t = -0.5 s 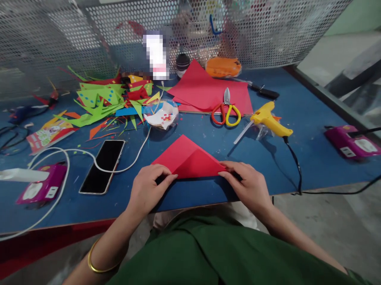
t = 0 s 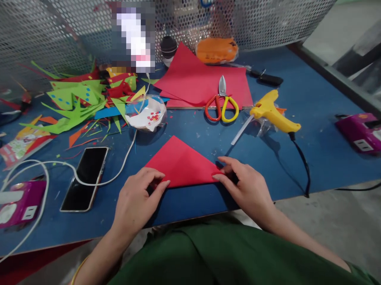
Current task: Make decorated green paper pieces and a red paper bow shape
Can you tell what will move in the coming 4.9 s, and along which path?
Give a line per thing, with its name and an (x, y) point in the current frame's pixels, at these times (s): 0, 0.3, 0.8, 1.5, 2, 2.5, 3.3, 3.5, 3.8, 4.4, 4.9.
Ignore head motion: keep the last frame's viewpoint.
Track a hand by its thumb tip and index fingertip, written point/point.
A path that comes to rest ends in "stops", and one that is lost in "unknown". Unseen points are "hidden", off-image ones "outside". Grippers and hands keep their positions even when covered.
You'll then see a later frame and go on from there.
folded red paper sheet: (180, 165) (181, 163) (186, 161) (191, 161) (190, 161) (190, 161) (189, 161) (190, 160) (185, 158) (182, 161) (182, 160)
left hand: (167, 179)/(165, 180) (180, 168)/(174, 175) (180, 165)/(173, 175) (182, 167)/(176, 174) (180, 165)/(175, 173) (180, 162)/(174, 170) (181, 163)/(175, 160) (182, 164)/(191, 158) (197, 180)/(200, 161) (213, 221)/(213, 171) (209, 217)/(213, 172)
right hand: (216, 173)/(218, 160) (217, 173)/(219, 160) (228, 172)/(226, 161) (237, 176)/(234, 164) (232, 173)/(231, 177) (231, 173)/(232, 178) (231, 174)/(233, 179) (231, 174)/(233, 179) (231, 174)/(233, 179) (234, 174)/(236, 179) (240, 184)/(231, 174)

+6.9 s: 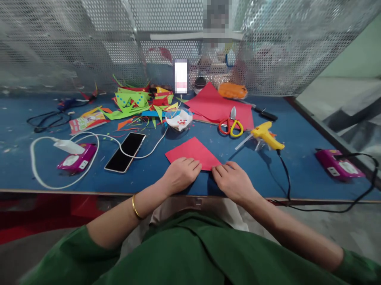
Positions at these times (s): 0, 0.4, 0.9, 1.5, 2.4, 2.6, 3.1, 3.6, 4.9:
folded red paper sheet: (192, 153) (203, 139) (195, 128) (210, 112) (190, 118) (190, 122) (190, 123) (203, 138) (200, 111)
left hand: (198, 168)/(200, 166) (198, 132)/(198, 138) (196, 114)/(193, 121) (170, 83)/(169, 90) (171, 107)/(171, 110) (168, 116)/(166, 116) (169, 121)/(169, 121) (190, 122)/(192, 126) (209, 110)/(200, 106)
right hand: (218, 171)/(215, 173) (208, 135)/(209, 139) (224, 106)/(227, 105) (230, 103)/(232, 111) (210, 112)/(214, 118) (205, 116)/(213, 127) (201, 123)/(208, 124) (207, 124)/(207, 121) (207, 123)/(208, 129)

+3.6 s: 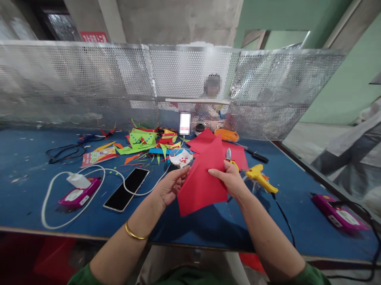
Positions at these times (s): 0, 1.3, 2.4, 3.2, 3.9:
folded red paper sheet: (204, 180) (201, 159) (201, 184) (204, 181) (215, 180)
left hand: (193, 167)/(194, 168) (209, 161)/(202, 155) (167, 158)/(172, 156) (171, 157)/(178, 157) (207, 177)/(200, 168)
right hand: (207, 169)/(207, 165) (207, 169)/(208, 173) (238, 157)/(237, 160) (238, 160)/(235, 162) (233, 162)/(225, 169)

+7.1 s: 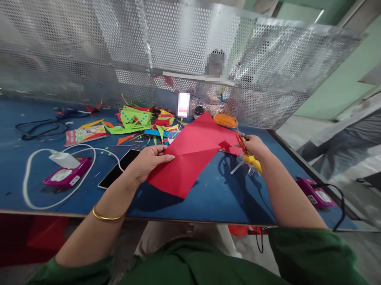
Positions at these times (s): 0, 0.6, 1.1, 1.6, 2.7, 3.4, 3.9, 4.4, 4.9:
folded red paper sheet: (183, 162) (196, 168) (198, 169) (196, 173) (158, 130) (161, 142) (167, 142) (165, 144) (171, 144)
red and yellow handled scissors: (241, 141) (245, 141) (236, 162) (232, 154) (205, 169) (209, 173) (209, 173) (203, 173) (228, 179)
black car key with ring: (258, 144) (258, 144) (258, 144) (258, 144) (258, 144) (256, 136) (234, 135) (234, 142) (234, 142)
left hand: (178, 157)/(176, 152) (194, 161)/(195, 155) (198, 164)/(201, 157) (195, 166)/(194, 165) (148, 144)/(150, 137) (149, 153)/(151, 141) (160, 151)/(160, 142) (167, 152)/(163, 149) (181, 154)/(176, 152)
right hand: (233, 134)/(236, 134) (235, 149)/(236, 139) (226, 172)/(227, 156) (224, 158)/(225, 150) (205, 174)/(208, 168) (252, 141)/(254, 137) (236, 133)/(238, 131) (208, 182)/(206, 172) (220, 178)/(217, 171)

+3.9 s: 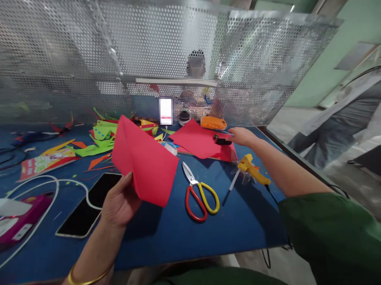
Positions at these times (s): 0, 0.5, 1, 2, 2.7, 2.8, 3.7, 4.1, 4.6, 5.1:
folded red paper sheet: (143, 165) (137, 171) (141, 172) (170, 216) (153, 221) (142, 225) (149, 219) (185, 231) (190, 243) (173, 198)
red and yellow handled scissors: (198, 192) (192, 193) (217, 208) (220, 220) (222, 219) (219, 215) (197, 264) stops
black car key with ring: (223, 141) (223, 149) stops
left hand: (135, 177)/(133, 167) (140, 179)/(135, 177) (155, 184)/(149, 181) (129, 187)/(133, 182) (117, 191)/(118, 186) (107, 191)/(107, 187) (119, 195)/(121, 197) (188, 241)/(187, 232) (142, 206)/(129, 210) (163, 196)/(161, 194)
right hand: (225, 138)/(227, 135) (199, 202)/(197, 189) (208, 206)/(206, 192) (203, 221)/(205, 197) (207, 213)/(208, 198) (205, 216)/(209, 202) (196, 225)/(194, 221) (201, 228)/(200, 228) (225, 237)/(227, 241) (206, 207)/(206, 211)

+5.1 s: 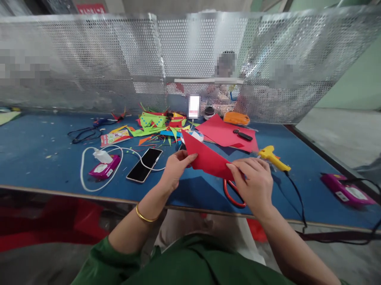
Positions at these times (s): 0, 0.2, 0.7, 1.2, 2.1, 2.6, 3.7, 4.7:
folded red paper sheet: (205, 157) (200, 166) (202, 163) (200, 174) (198, 170) stops
red and yellow handled scissors: (232, 190) (232, 190) (232, 190) (232, 177) (264, 210) (253, 196) (247, 197) (248, 199)
left hand: (199, 153)/(196, 156) (201, 159)/(196, 156) (201, 160)/(198, 156) (194, 172)/(191, 167) (191, 168)/(189, 164) stops
right hand: (229, 164)/(229, 169) (224, 166)/(223, 169) (224, 172)/(225, 166) (241, 189)/(239, 176) (274, 219)/(253, 214) (258, 202)/(239, 205) (245, 203)/(230, 204) (243, 206)/(230, 207)

